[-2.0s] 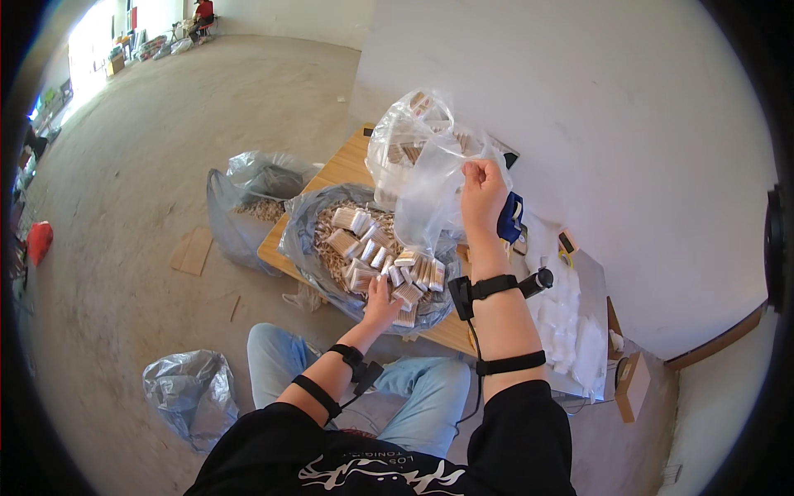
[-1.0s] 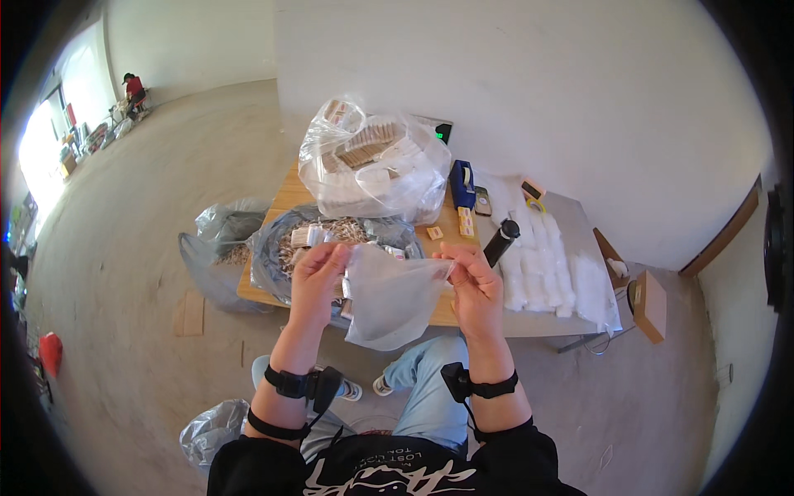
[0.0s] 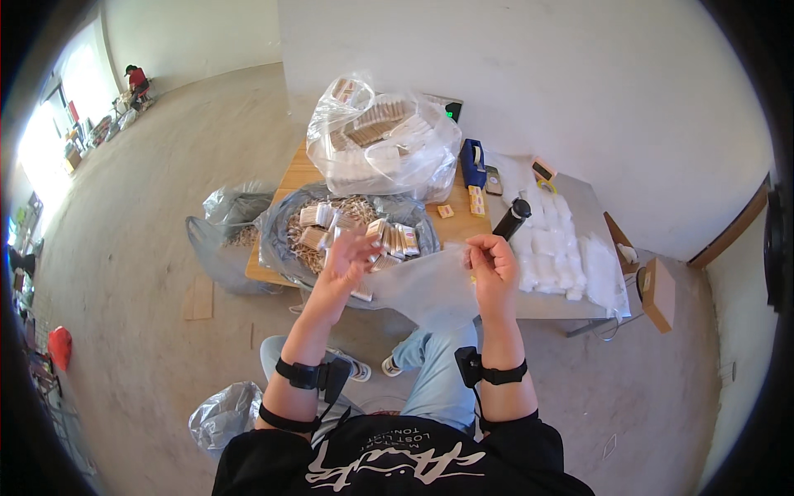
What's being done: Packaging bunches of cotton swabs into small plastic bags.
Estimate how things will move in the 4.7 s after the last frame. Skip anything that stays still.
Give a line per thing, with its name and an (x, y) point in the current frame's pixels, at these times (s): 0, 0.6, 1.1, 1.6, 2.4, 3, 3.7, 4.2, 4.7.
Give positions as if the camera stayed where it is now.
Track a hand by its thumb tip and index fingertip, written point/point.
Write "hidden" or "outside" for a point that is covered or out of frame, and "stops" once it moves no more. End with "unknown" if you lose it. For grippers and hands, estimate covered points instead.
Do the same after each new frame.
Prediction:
large clear plastic bag: (424, 288) (420, 290) (399, 304) (430, 300) (417, 274) (412, 262) (547, 277) (608, 255) (586, 267)
left hand: (356, 259)/(358, 231) (375, 264)/(371, 261) (395, 298)/(381, 263) (375, 317)/(370, 288) (342, 282)/(351, 283) (335, 270)/(333, 285) (439, 261)/(440, 267) (415, 268)/(416, 274) (410, 273)/(410, 277)
right hand: (472, 250)/(467, 243) (486, 247)/(485, 239) (421, 279)/(420, 267) (497, 246)/(494, 247) (521, 236)/(514, 239) (482, 275)/(482, 284) (574, 307)/(567, 301) (627, 266)/(624, 262) (580, 292)/(582, 292)

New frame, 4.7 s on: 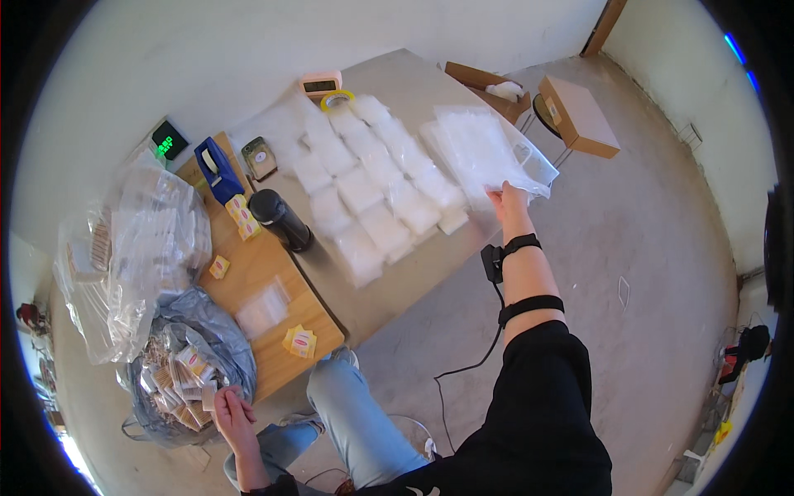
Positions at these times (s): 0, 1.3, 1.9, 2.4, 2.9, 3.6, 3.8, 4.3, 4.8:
large clear plastic bag: (486, 151) (515, 150) stops
left hand: (228, 392)/(235, 390) (206, 460)/(209, 457) (247, 462)/(247, 453) (246, 459)/(253, 454) (246, 450)/(252, 444) (217, 448)/(217, 442) (204, 438)/(204, 428) (195, 464)/(192, 452) outside/(176, 495)
right hand: (501, 184)/(505, 179) (463, 441)/(461, 434) (340, 431)/(342, 427) (302, 424)/(307, 421) (289, 402)/(295, 398) (362, 380)/(361, 371) (308, 374)/(304, 362) (294, 366)/(286, 329) (302, 348)/(296, 309)

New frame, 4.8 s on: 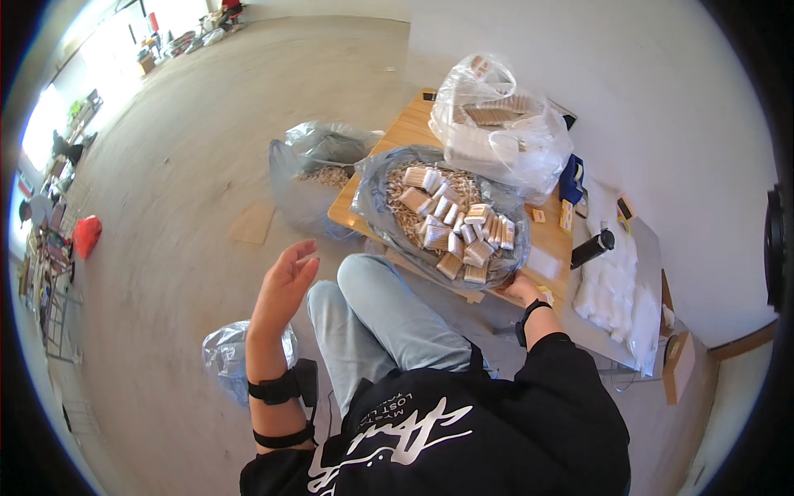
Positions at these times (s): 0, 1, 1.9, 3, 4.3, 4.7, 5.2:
gray plastic bag of cotton swabs: (443, 221) (443, 221) (443, 221) (443, 221) (435, 220) (466, 215) (465, 216)
left hand: (314, 262)/(313, 244) (414, 208)/(417, 205) (467, 192)/(465, 182) (434, 204)/(433, 199) (469, 282)/(496, 266) (478, 247)/(490, 228) (479, 212)/(476, 193)
right hand: (497, 293)/(513, 273) (493, 293)/(507, 272) (509, 205)/(505, 199) (502, 142)/(500, 127) (509, 240)/(517, 239) (564, 213)/(558, 210) (530, 245)/(535, 239)

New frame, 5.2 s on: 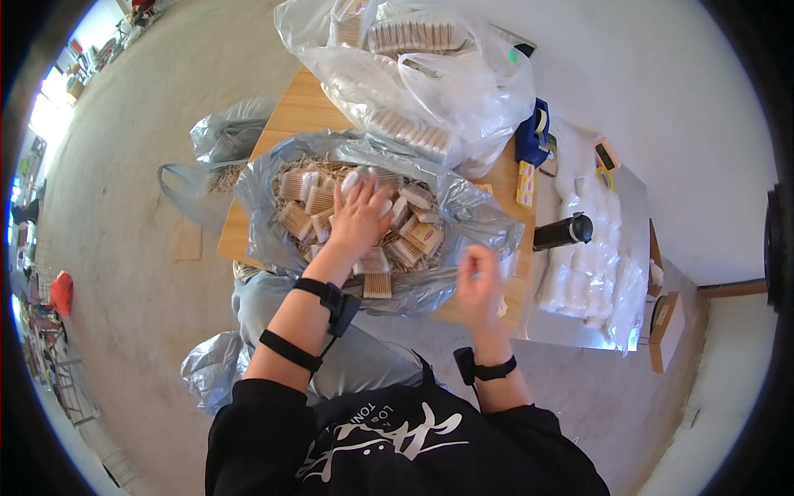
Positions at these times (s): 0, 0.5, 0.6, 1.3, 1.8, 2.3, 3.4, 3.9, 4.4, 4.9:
bunch of cotton swabs: hidden (362, 275) (363, 274) (391, 240) (374, 254) (375, 251) (384, 248) (387, 246) (391, 254) (392, 243)
small clear zip bag: hidden (363, 273) (363, 273) (393, 241) (380, 257) (385, 257) (391, 249) (390, 245) (392, 248) (388, 238)
left hand: (389, 214)/(382, 187) (366, 191)/(351, 169) (356, 194)/(342, 173) (380, 263)/(382, 271) (389, 267)/(384, 274) (390, 268)/(380, 271) (376, 253)/(373, 248) (388, 258)/(379, 245) (389, 247)/(384, 244) (367, 226)/(364, 233)
right hand: (459, 263)/(466, 254) (371, 287)/(381, 252) (371, 288)/(378, 253) (419, 235)/(391, 230) (399, 270)/(402, 253) (405, 266)/(406, 253) (419, 248)/(418, 242) (399, 244)/(399, 234) (410, 241)/(410, 242) (418, 239)/(403, 236)

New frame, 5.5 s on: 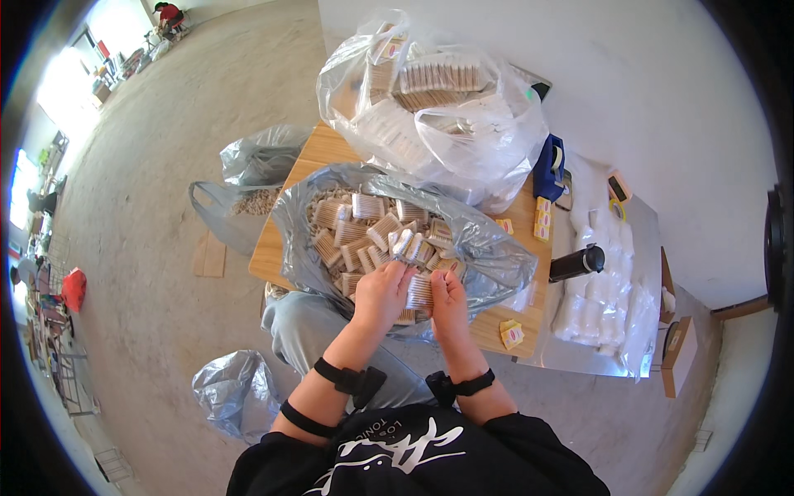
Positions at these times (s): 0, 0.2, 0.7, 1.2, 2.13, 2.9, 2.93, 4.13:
bunch of cotton swabs: (419, 291) (421, 285) (421, 283) (425, 279) (435, 287) stops
small clear zip bag: (416, 288) (415, 282) (400, 278) (371, 261) (368, 270) (368, 271) (368, 271) (392, 275)
left hand: (412, 270)/(400, 278) (405, 265)/(395, 273) (382, 255)/(373, 265) (353, 238)/(344, 249) (351, 249)/(343, 259) (352, 249)/(345, 260) (352, 249)/(345, 260) (372, 249)/(375, 261)
right hand: (439, 272)/(430, 279) (444, 270)/(431, 279) (444, 271)/(432, 279) (445, 274)/(437, 278) (421, 295)/(425, 282) (419, 298)/(418, 283) (418, 298)/(418, 283) (471, 312)/(474, 311)

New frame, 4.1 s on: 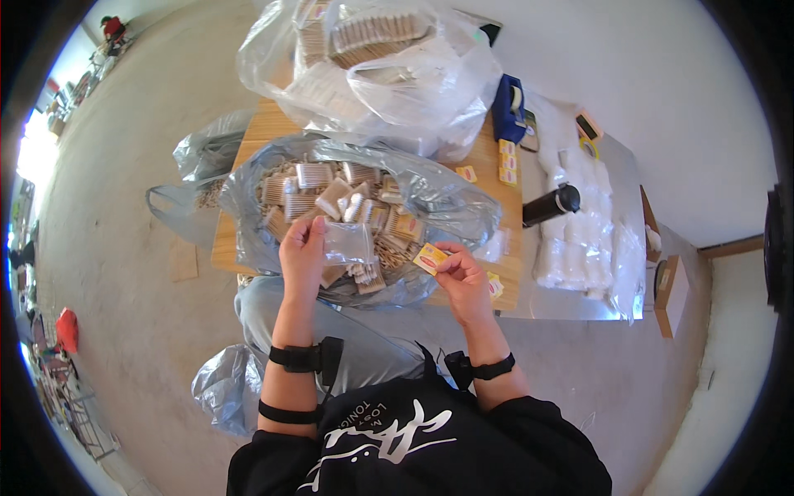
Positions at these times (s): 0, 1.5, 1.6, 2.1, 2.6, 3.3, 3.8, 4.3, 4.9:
gray plastic bag of cotton swabs: (357, 218) (357, 218) (357, 218) (357, 218) (340, 216) (348, 216) stops
small clear zip bag: (347, 243) (409, 264) (423, 269) (495, 245) (473, 244) stops
yellow label card: (431, 259) (490, 283) (490, 286) (490, 286) (490, 286) (489, 283) (486, 283) (488, 284) (492, 280)
left hand: (320, 219)/(325, 232) (393, 234)/(391, 249) (409, 239)/(407, 252) (466, 272)/(471, 260) (425, 242)/(432, 214) (456, 293)/(464, 286) (447, 299)/(452, 294) stops
right hand: (438, 270)/(440, 269) (500, 274)/(502, 266) (486, 274)/(487, 268) (520, 254)/(522, 254) (491, 243)/(503, 236) (484, 292)/(495, 276) stops

